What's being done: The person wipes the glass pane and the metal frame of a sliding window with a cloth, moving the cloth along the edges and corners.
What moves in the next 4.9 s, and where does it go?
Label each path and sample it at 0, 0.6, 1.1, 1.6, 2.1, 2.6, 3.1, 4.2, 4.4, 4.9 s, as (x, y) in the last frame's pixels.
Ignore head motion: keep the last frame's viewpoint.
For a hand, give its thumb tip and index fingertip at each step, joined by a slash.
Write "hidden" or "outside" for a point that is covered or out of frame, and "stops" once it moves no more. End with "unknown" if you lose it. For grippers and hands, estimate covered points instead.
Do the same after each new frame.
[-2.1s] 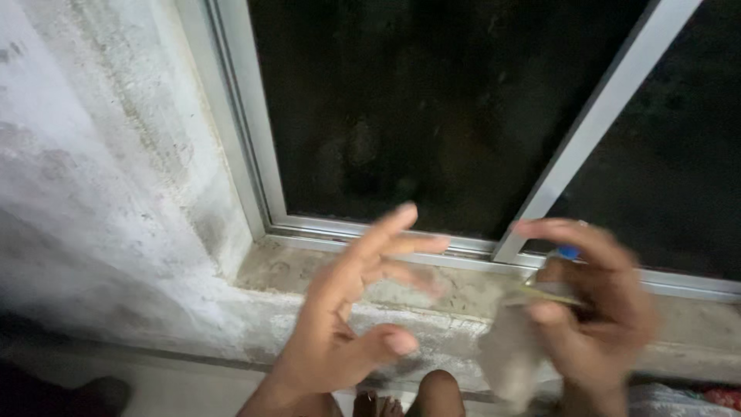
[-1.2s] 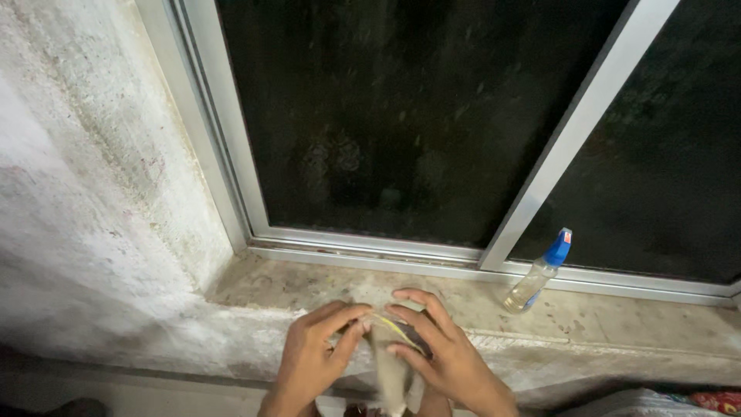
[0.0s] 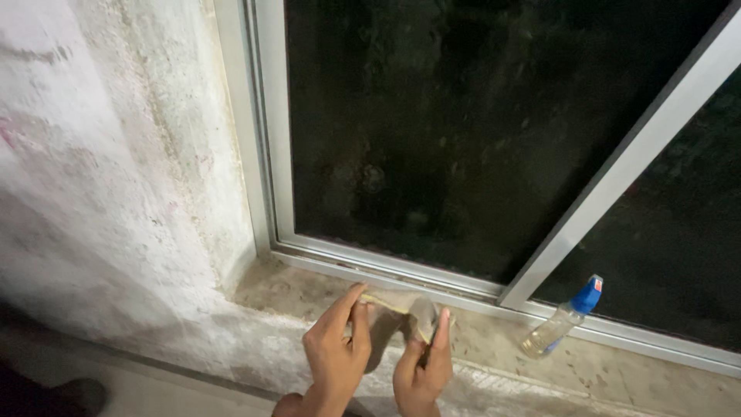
beige cloth with yellow trim: (396, 315) (462, 196) (514, 152) (492, 92) (422, 34) (369, 54) (341, 131) (331, 209) (340, 206) (344, 182)
left hand: (359, 303)/(359, 285) (459, 212)/(459, 180) (497, 167)/(505, 127) (472, 110)/(480, 60) (403, 59)/(397, 1) (355, 82)/(338, 31) (333, 151)/(317, 112) (333, 225)/(313, 194) (324, 209)/(309, 188) (335, 185)/(316, 156)
right hand: (421, 336)/(446, 312) (466, 209)/(475, 192) (489, 158)/(517, 128) (467, 97)/(499, 58) (397, 42)/outside (349, 69)/(355, 24) (326, 141)/(328, 107) (330, 225)/(322, 200) (339, 218)/(329, 196) (349, 197)/(350, 177)

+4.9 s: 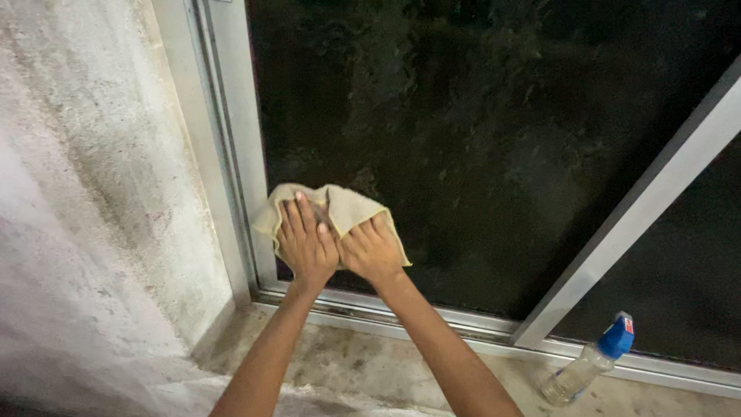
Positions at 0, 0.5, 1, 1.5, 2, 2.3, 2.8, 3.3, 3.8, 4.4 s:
beige cloth with yellow trim: (331, 220) (349, 163) (408, 136) (422, 140) (397, 138) (368, 138) (330, 143) (323, 128) (316, 47) outside
left hand: (323, 223)/(299, 194) (339, 165)/(313, 127) (402, 139)/(384, 86) (414, 146)/(402, 96) (388, 145)/(379, 95) (356, 147)/(339, 99) (318, 152)/(296, 105) (311, 133)/(286, 87) (300, 48)/outside outside
right hand: (338, 237)/(337, 215) (355, 176)/(357, 144) (404, 144)/(421, 102) (419, 152)/(445, 113) (395, 154)/(419, 115) (364, 154)/(385, 116) (325, 161)/(341, 120) (321, 144)/(328, 103) (307, 60)/(310, 10) outside

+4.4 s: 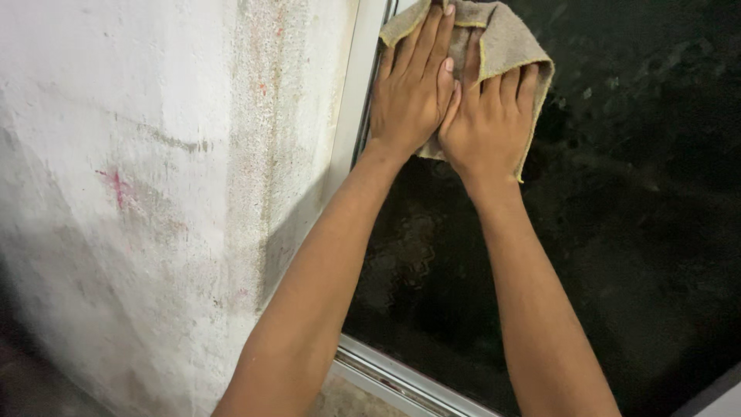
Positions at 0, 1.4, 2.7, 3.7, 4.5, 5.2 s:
beige cloth with yellow trim: (467, 67) (411, 238) (403, 322) (506, 371) (453, 384) (376, 358)
left hand: (444, 64)/(446, 11) (395, 243)/(395, 209) (403, 332)/(392, 300) (499, 377)/(496, 346) (434, 390)/(441, 374) (360, 356)/(365, 340)
right hand: (453, 81)/(481, 32) (399, 251)/(415, 225) (409, 342)/(414, 322) (503, 386)/(522, 365) (459, 403)/(456, 384) (376, 377)/(376, 354)

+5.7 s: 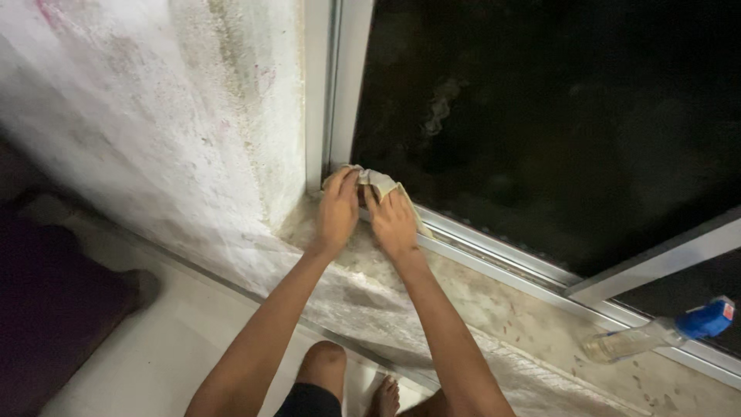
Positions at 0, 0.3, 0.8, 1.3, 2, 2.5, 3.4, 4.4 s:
beige cloth with yellow trim: (370, 189) (387, 188) (473, 223) (483, 224) (409, 203) (397, 184) (512, 221) (527, 235)
left hand: (354, 187)/(356, 170) (375, 182)/(376, 173) (464, 224)/(473, 215) (466, 233)/(479, 219) (381, 193)/(383, 182) (394, 193)/(389, 159) (513, 240)/(558, 229) (519, 254)/(562, 252)
right hand: (375, 209)/(369, 184) (398, 213)/(392, 189) (478, 238)/(478, 224) (481, 237)/(487, 227) (432, 245)/(442, 233) (397, 213)/(414, 197) (511, 256)/(539, 248) (545, 270)/(557, 264)

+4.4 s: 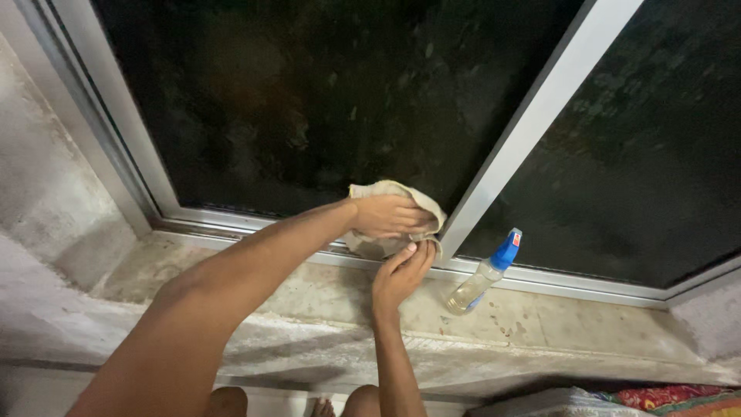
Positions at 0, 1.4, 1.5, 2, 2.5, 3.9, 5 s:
beige cloth with yellow trim: (395, 218) (468, 90) (464, 100) (423, 185) (421, 212) (375, 238) (226, 226)
left hand: (397, 236)/(430, 224) (482, 126)/(534, 85) (474, 138)/(526, 98) (434, 211)/(467, 185) (426, 232)/(448, 212) (355, 259)/(371, 247) (208, 240)/(212, 218)
right hand: (411, 247)/(422, 238) (456, 137)/(492, 116) (448, 149)/(485, 131) (405, 222)/(437, 207) (412, 247)/(429, 227) (389, 251)/(395, 247) (251, 244)/(250, 223)

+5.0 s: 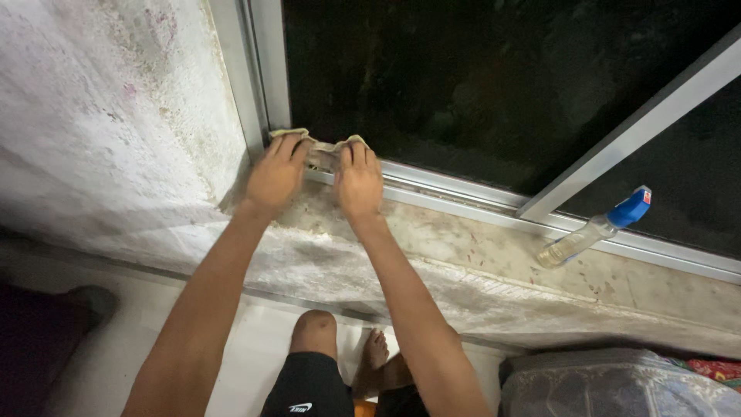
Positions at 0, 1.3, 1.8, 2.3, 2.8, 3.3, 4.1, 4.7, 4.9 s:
beige cloth with yellow trim: (321, 151) (475, 185) (528, 210) (552, 197) (616, 141) outside outside outside outside
left hand: (304, 163)/(309, 142) (456, 208)/(480, 183) (516, 225)/(545, 207) (534, 207)/(577, 187) (596, 140)/(647, 115) outside outside outside (727, 54)/outside
right hand: (341, 172)/(343, 150) (468, 221)/(501, 204) (499, 255)/(526, 235) (503, 219)/(538, 206) (537, 159)/(594, 149) (632, 70)/(733, 46) outside (700, 26)/outside (643, 94)/(719, 64)

